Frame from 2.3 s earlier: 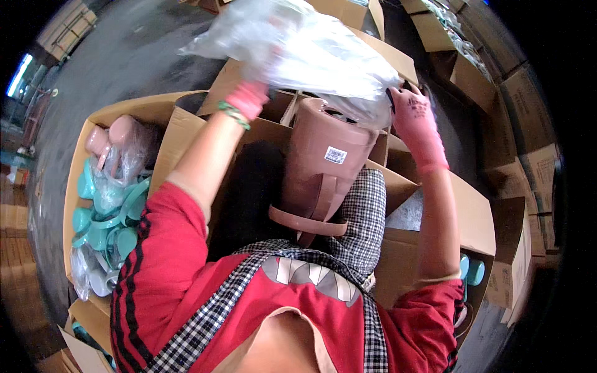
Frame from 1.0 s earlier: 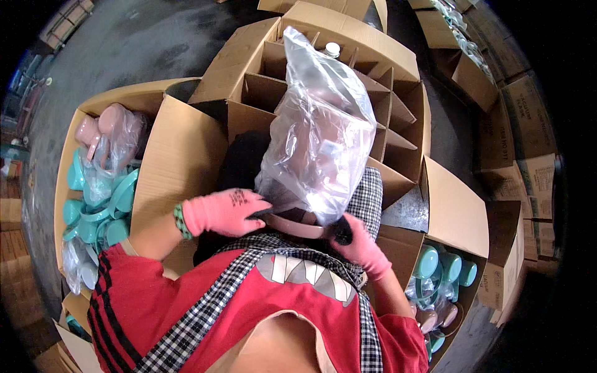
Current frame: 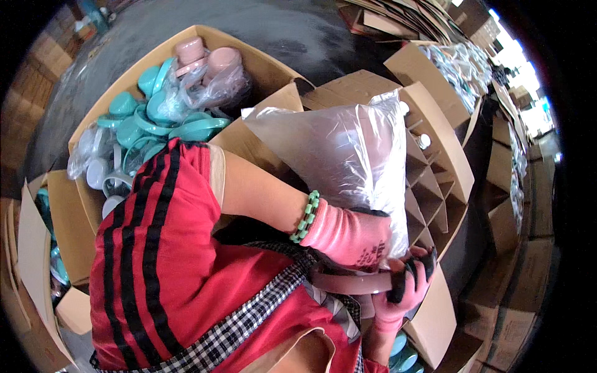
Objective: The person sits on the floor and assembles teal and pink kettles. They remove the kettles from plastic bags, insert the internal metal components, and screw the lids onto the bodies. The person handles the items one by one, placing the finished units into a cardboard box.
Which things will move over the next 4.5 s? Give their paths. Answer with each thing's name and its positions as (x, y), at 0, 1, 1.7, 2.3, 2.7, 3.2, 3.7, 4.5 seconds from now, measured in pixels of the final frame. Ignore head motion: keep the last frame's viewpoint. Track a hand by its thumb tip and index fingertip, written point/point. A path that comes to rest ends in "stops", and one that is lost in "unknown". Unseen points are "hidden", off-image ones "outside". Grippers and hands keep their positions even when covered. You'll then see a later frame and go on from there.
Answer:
pink kettle with handle: (353, 186) (273, 64) (276, 92) stops
clear plastic bag: (340, 154) (228, 81) (259, 115) (259, 115) hidden hidden hidden hidden
pink kettle with handle: (224, 76) hidden (241, 73) (228, 61) (239, 14) (391, 188) (390, 205) (413, 256)
clear plastic bag: (220, 90) hidden (234, 90) (224, 73) (259, 29) (402, 216) (362, 236) (376, 250)
left hand: (370, 259)/(363, 248) (221, 61)/(221, 55) (240, 82)/(234, 84) (220, 73)/(223, 67) unknown
right hand: (382, 282)/(400, 268) outside (307, 145)/(309, 125) (375, 245)/(382, 234) (373, 203)/(389, 187) (371, 253)/(408, 224) (416, 276)/(419, 245) (467, 291)/(496, 265)

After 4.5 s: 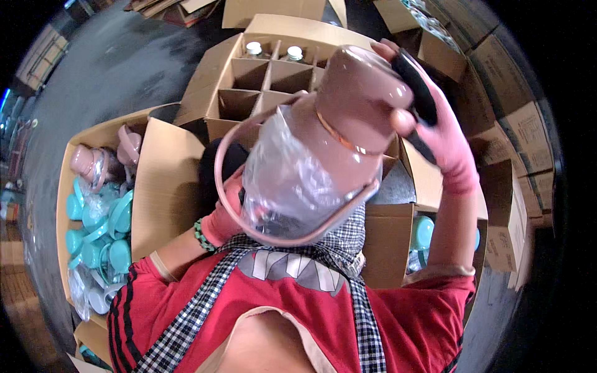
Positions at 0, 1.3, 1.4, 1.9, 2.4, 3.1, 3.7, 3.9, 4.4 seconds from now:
pink kettle with handle: (317, 154) (350, 152) (350, 156) (353, 158) (358, 161) (259, 130) (297, 156) (280, 153) (293, 154)
clear plastic bag: (287, 182) (323, 176) (321, 179) (312, 180) (310, 176) (210, 167) (249, 183) stops
round pink base cap with black center: hidden hidden hidden hidden hidden (230, 52) (305, 102) (283, 98) (308, 103)
left hand: (270, 204)/(268, 173) (300, 210)/(307, 174) (298, 207)/(305, 174) (284, 212)/(287, 178) (243, 195)/(244, 178) (260, 221)/(265, 227) (240, 215)/(254, 208) (240, 67)/(246, 73) (285, 89)/(281, 86)
right hand: (397, 125)/(403, 68) (439, 89)/(429, 74) (425, 95)/(415, 88) (453, 91)/(451, 91) (437, 133)/(437, 91) (304, 210)/(320, 182) (293, 236)/(296, 216) (347, 123)/(344, 114) (338, 93)/(334, 91)

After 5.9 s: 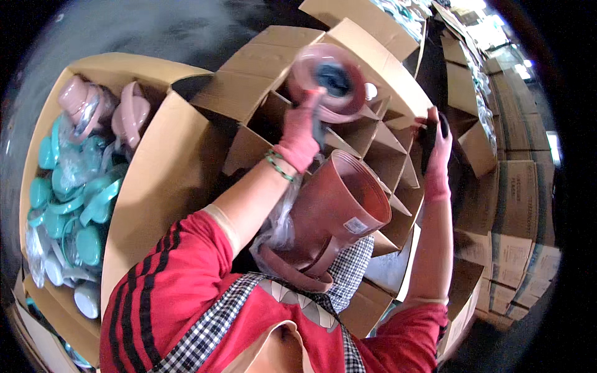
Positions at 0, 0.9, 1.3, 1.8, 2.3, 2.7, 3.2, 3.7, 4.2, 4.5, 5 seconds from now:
pink kettle with handle: (326, 214) (326, 214) (326, 214) (326, 214) (330, 222) (328, 242) (339, 258) (366, 259) stops
round pink base cap with black center: (327, 82) (319, 84) (277, 93) (260, 49) (271, 139) (262, 159) (272, 162) (373, 161) (365, 173) stops
shiny silver flask liner: (369, 92) (375, 104) (449, 122) (373, 83) (357, 157) (343, 178) (349, 189) (360, 197) hidden hidden hidden
left hand: (323, 95)/(325, 94) (304, 94)/(312, 94) (295, 88)/(320, 87) (336, 59)/(341, 49) (317, 141)/(330, 129) (322, 152)/(336, 139) (328, 160)/(344, 143) (355, 171)/(370, 114) (341, 167)/(349, 139) (356, 136)/(362, 145) (354, 138)/(356, 138)
right hand: (426, 110)/(417, 113) (383, 95)/(395, 94) (493, 179)/(494, 170) (400, 169)/(383, 153) (375, 187)/(386, 153) (346, 200)/(352, 175) (348, 208)/(344, 186) (415, 172)/(399, 153) (398, 192)/(388, 178) (415, 194)/(407, 179) (415, 176)/(390, 163)

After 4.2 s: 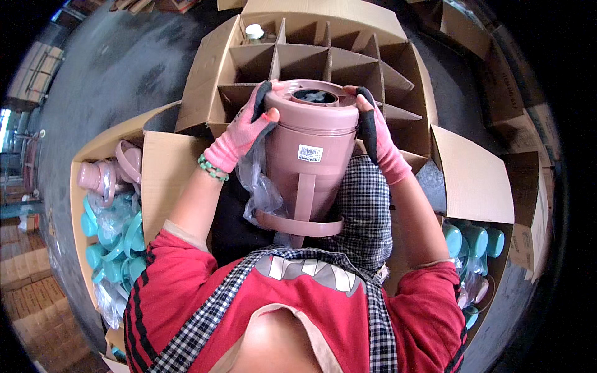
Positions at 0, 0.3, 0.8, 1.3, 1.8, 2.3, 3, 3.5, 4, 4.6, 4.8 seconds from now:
pink kettle with handle: (308, 168) (308, 168) (308, 168) (308, 168) (315, 180) (314, 189) (311, 192) (312, 190) (291, 186) (282, 191) (271, 184)
round pink base cap with black center: (312, 101) (314, 100) (318, 102) (296, 102) (326, 106) (313, 107) (327, 119) (327, 117) (305, 111) (322, 134) (334, 135)
left hand: (272, 109)/(275, 83) (266, 77)/(289, 80) (272, 79)/(287, 78) (262, 80)/(275, 81) (328, 106)/(309, 102) (362, 126)/(340, 115) (342, 124)/(327, 116) (320, 111)/(304, 109) (288, 101)/(284, 102) (278, 93)/(314, 105) (279, 95)/(309, 103)
right hand: (358, 97)/(344, 92) (370, 86)/(364, 81) (365, 72)/(338, 78) (336, 92)/(331, 94) (359, 68)/(333, 78) (333, 74)/(311, 78) (343, 88)/(322, 92) (361, 87)/(341, 86) (344, 99)/(333, 105) (323, 138)/(332, 117) (326, 135)/(348, 127)

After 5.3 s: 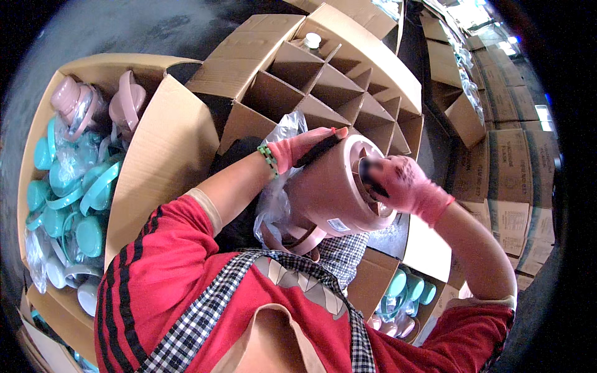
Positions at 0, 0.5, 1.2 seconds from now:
left hand: (344, 131)/(353, 145) (341, 131)/(351, 144) (314, 138)/(305, 103)
right hand: (372, 185)/(374, 179) (382, 195)/(378, 182) (345, 208)/(368, 173)

